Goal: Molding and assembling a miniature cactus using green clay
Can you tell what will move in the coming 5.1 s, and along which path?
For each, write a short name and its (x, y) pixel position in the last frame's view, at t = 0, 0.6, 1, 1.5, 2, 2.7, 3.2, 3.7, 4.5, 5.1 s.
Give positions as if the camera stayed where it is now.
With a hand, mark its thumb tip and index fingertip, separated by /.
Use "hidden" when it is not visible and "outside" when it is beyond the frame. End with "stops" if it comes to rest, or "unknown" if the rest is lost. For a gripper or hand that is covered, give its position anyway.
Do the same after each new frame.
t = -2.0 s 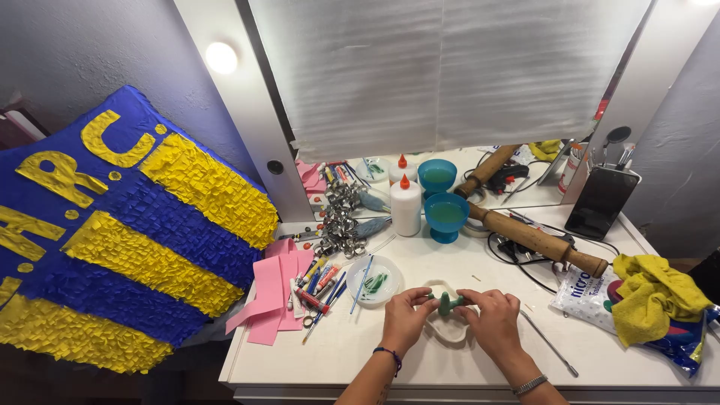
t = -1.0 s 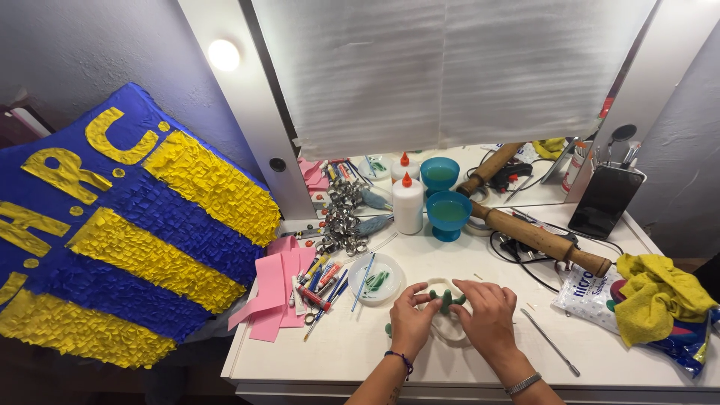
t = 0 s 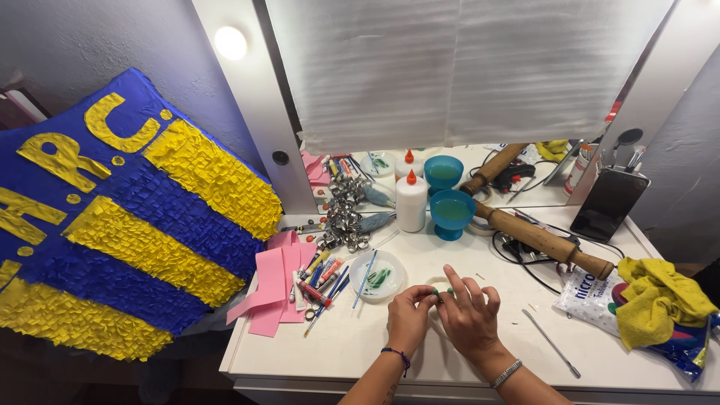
left hand: (434, 298)/(436, 293) (441, 295)/(437, 293) (438, 293)/(428, 282) (439, 299)/(413, 271) (432, 298)/(423, 278) (429, 300)/(419, 275) stops
right hand: (443, 292)/(446, 301) (452, 302)/(457, 281) (449, 304)/(454, 281) (452, 304)/(455, 281) (450, 305)/(451, 284) (453, 294)/(453, 279) (444, 296)/(449, 280) (445, 295)/(449, 276) (440, 320)/(441, 300) (468, 310)/(470, 284)

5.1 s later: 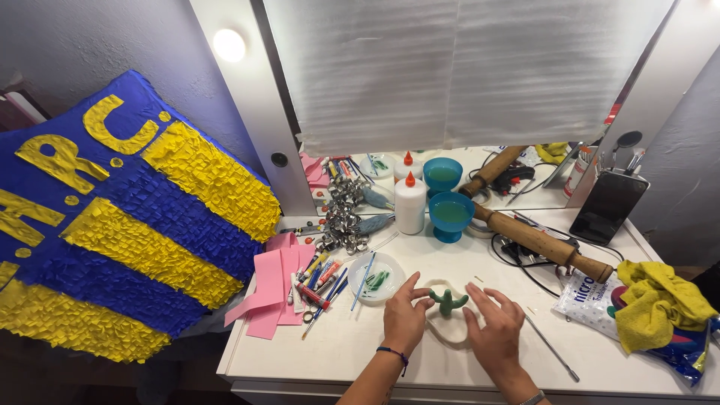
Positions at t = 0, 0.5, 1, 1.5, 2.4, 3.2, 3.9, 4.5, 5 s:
left hand: (427, 300)/(417, 273) (429, 300)/(423, 275) (429, 303)/(418, 275) (430, 301)/(430, 282) (441, 316)/(418, 278) (440, 317)/(420, 269) (437, 310)/(425, 266) (433, 321)/(411, 276) (434, 323)/(409, 280)
right hand: (465, 310)/(467, 285) (463, 305)/(466, 291) (467, 307)/(473, 286) (462, 305)/(464, 293) (453, 315)/(468, 273) (450, 316)/(464, 271) (448, 315)/(480, 264) (467, 319)/(505, 284) (444, 335)/(483, 296)

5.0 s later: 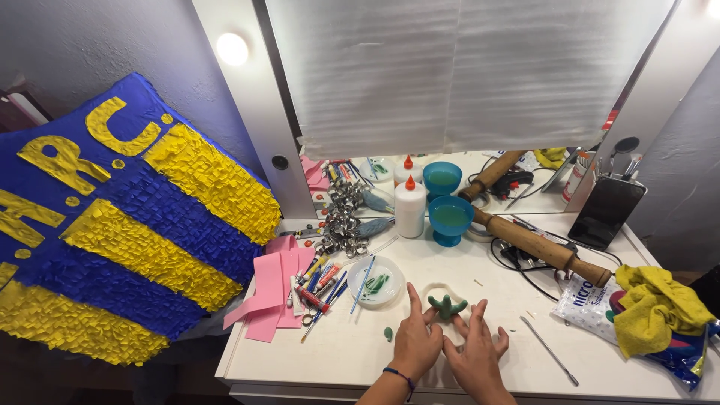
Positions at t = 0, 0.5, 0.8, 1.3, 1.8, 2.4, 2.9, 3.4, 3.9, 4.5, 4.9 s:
small green clay ball: hidden hidden hidden hidden hidden hidden hidden hidden hidden (393, 334) (424, 334)
left hand: (433, 327)/(407, 283) (435, 328)/(412, 284) (439, 322)/(411, 278) (441, 316)/(417, 267) (424, 307)/(406, 275) (417, 299)/(401, 274) (417, 300)/(402, 274) (420, 311)/(411, 272) (437, 317)/(420, 266) (380, 293)/(391, 286) (394, 290)/(430, 279)
right hand: (442, 339)/(482, 300) (444, 346)/(465, 299) (452, 347)/(479, 300) (449, 343)/(469, 297) (452, 325)/(492, 277) (441, 321)/(453, 261) (438, 322)/(453, 258) (449, 324)/(455, 261) (442, 322)/(448, 263) (465, 313)/(470, 284) (429, 342)/(423, 326)

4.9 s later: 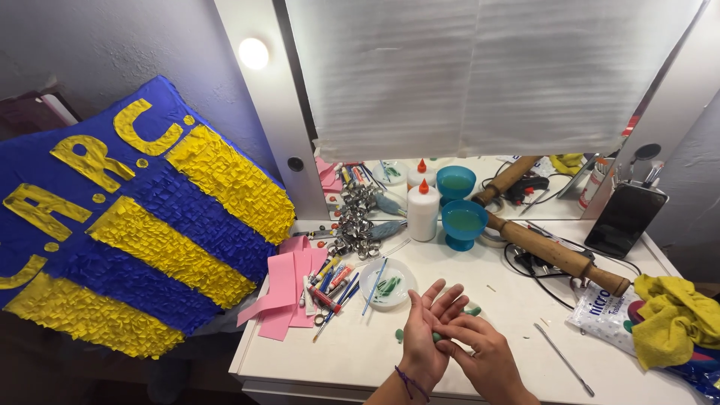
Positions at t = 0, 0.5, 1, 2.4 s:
small green clay ball: (438, 336) (443, 336) (449, 313) hidden
left hand: (408, 291)/(443, 281) (426, 301)/(456, 294) (449, 300)/(464, 288) (402, 290)/(438, 261)
right hand: (442, 344)/(436, 328) (456, 341)/(444, 328) (496, 294)/(482, 279) (478, 283)/(461, 264)

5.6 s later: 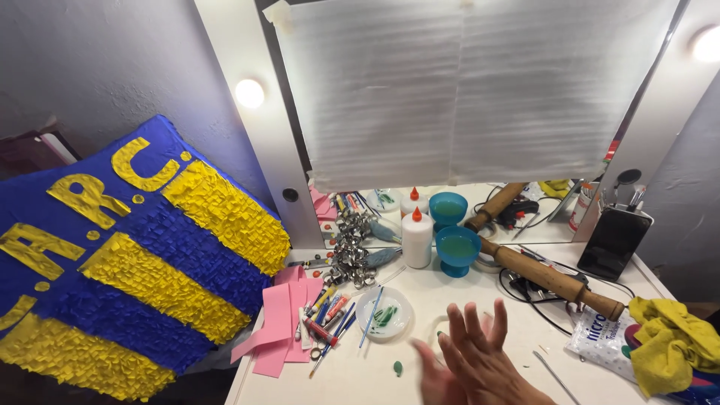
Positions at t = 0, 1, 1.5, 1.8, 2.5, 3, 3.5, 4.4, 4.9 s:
small green clay ball: hidden (454, 373) (470, 361) (472, 358) (442, 372) (439, 371) (441, 370) (446, 370) (450, 370)
left hand: (427, 345)/(449, 311) (423, 327)/(466, 311) (452, 340)/(473, 344) (470, 359)/(475, 355) (411, 329)/(448, 312) (389, 327)/(433, 298) (400, 329)/(446, 311) (392, 328)/(442, 302) (402, 326)/(448, 307)
right hand: (399, 348)/(426, 302) (462, 377)/(449, 356) (472, 367)/(471, 357) (476, 369)/(473, 341) (461, 395)/(448, 356) outside/(440, 369) outside/(452, 348) outside/(436, 357) outside/(443, 354)

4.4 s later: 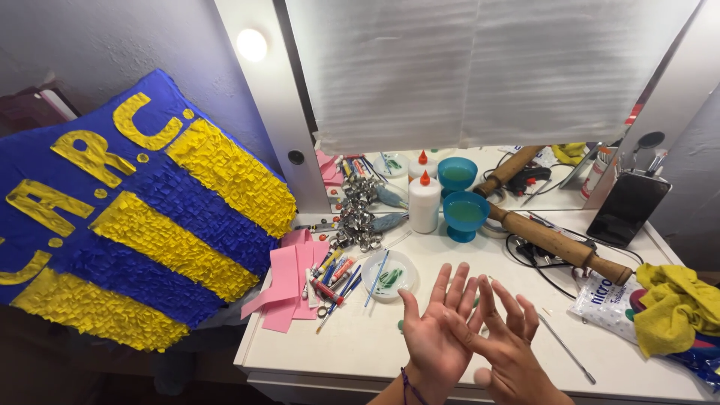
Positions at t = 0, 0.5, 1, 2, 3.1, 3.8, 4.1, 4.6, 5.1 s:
small green clay ball: (452, 328) (456, 327) (455, 328) (452, 329) (454, 328) (466, 332) (456, 330) (460, 333) (454, 331)
left hand: (400, 288)/(451, 264) (410, 286)/(456, 269) (407, 286)/(449, 264) (417, 288)/(463, 270) (418, 287)/(468, 270) (425, 287)/(461, 269) (420, 285)/(460, 267) (420, 291)/(465, 272) (414, 288)/(458, 266)
right hand: (476, 383)/(443, 315) (509, 365)/(449, 312) (492, 380)/(442, 317) (516, 370)/(447, 312) (477, 337)/(465, 310) (464, 343)/(469, 329) (463, 341)/(456, 319) (467, 334)/(463, 331) (476, 332)/(468, 302)

